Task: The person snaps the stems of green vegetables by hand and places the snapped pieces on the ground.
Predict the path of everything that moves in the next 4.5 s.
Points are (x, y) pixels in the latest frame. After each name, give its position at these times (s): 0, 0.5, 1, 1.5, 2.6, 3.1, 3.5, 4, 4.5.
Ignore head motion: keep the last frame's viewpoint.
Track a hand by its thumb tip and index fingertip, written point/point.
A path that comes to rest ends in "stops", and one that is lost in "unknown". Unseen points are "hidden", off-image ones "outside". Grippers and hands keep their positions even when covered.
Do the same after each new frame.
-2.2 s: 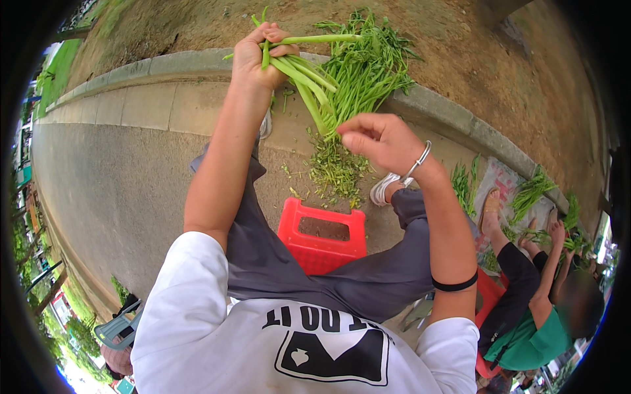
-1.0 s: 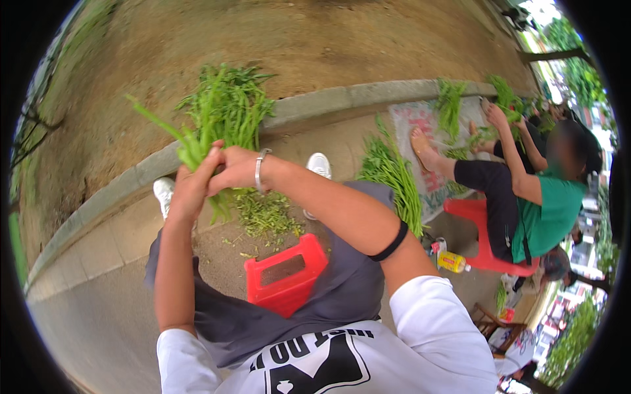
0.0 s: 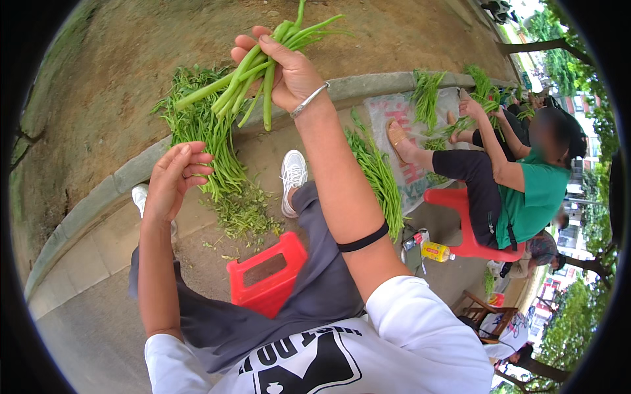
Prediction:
bunch of green vegetable stems: (261, 61) (295, 53) (283, 59) (284, 58) (244, 75) (244, 78) (245, 82) (271, 76) (263, 81)
left hand: (186, 147)/(201, 144) (199, 164)/(195, 159) (188, 179)/(182, 173) (192, 190)/(183, 184) (229, 135)/(221, 124) (229, 134)/(229, 128) (214, 129)/(214, 126) (182, 128)/(183, 123) (240, 186)/(233, 175)
right hand: (267, 40)/(258, 31) (306, 29)/(299, 28) (292, 34)/(287, 32) (294, 34)/(289, 32) (252, 50)/(244, 52) (252, 55)/(244, 58) (258, 55)/(247, 64) (279, 44)/(271, 51) (264, 47)/(258, 54)

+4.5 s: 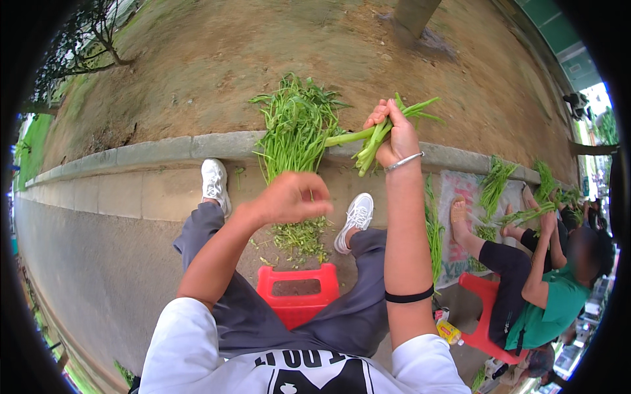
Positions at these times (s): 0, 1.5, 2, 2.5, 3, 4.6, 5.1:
bunch of green vegetable stems: (381, 129) (364, 124) (364, 129) (356, 129) (350, 131) (358, 127) (361, 127)
left hand: (327, 210)/(324, 198) (307, 159)/(306, 158) (309, 152)/(307, 151) (302, 143)/(301, 143) (297, 136)/(298, 136) (317, 186)/(311, 188) (318, 191)/(312, 194)
right hand: (392, 99)/(385, 103) (367, 98)/(360, 103) (375, 95)/(366, 100) (368, 97)/(360, 101) (358, 97)/(350, 103) (356, 99)/(349, 108) (354, 101)/(349, 109)

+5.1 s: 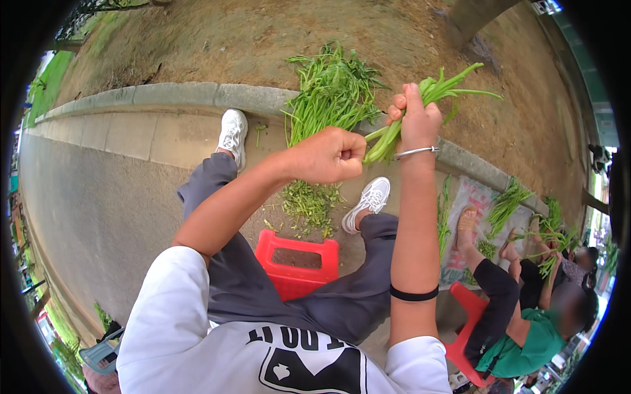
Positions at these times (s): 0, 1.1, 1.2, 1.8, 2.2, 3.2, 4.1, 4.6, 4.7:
bunch of green vegetable stems: (412, 110) (434, 133) (431, 131) (426, 124) (425, 115) (409, 114) (401, 101) (396, 99) (396, 99)
small green stem piece: hidden (314, 70) (335, 82) (367, 151) hidden hidden hidden hidden hidden
left hand: (353, 164)/(346, 165) (308, 73)/(314, 74) (329, 88)/(336, 85) (359, 155)/(363, 149) (367, 181)/(361, 175) (372, 153)/(366, 147) (350, 133)/(348, 128) (329, 118)/(329, 118) (329, 114)/(328, 115)
right hand: (410, 82)/(402, 89) (457, 103)/(450, 103) (454, 101)/(447, 101) (448, 92)/(440, 91) (444, 85)/(436, 84) (425, 84)/(416, 88) (407, 78)/(392, 86) (400, 78)/(386, 87) (401, 78)/(387, 86)

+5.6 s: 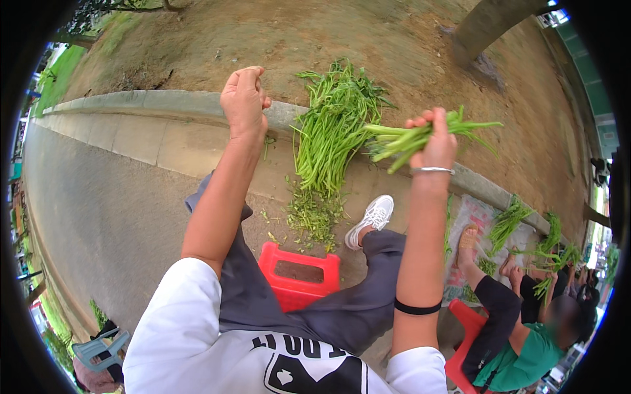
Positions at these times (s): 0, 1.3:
bunch of green vegetable stems: (422, 136) (402, 130)
left hand: (261, 72)/(266, 71) (368, 162)/(357, 156)
right hand: (437, 109)/(427, 113) (418, 105)/(404, 110)

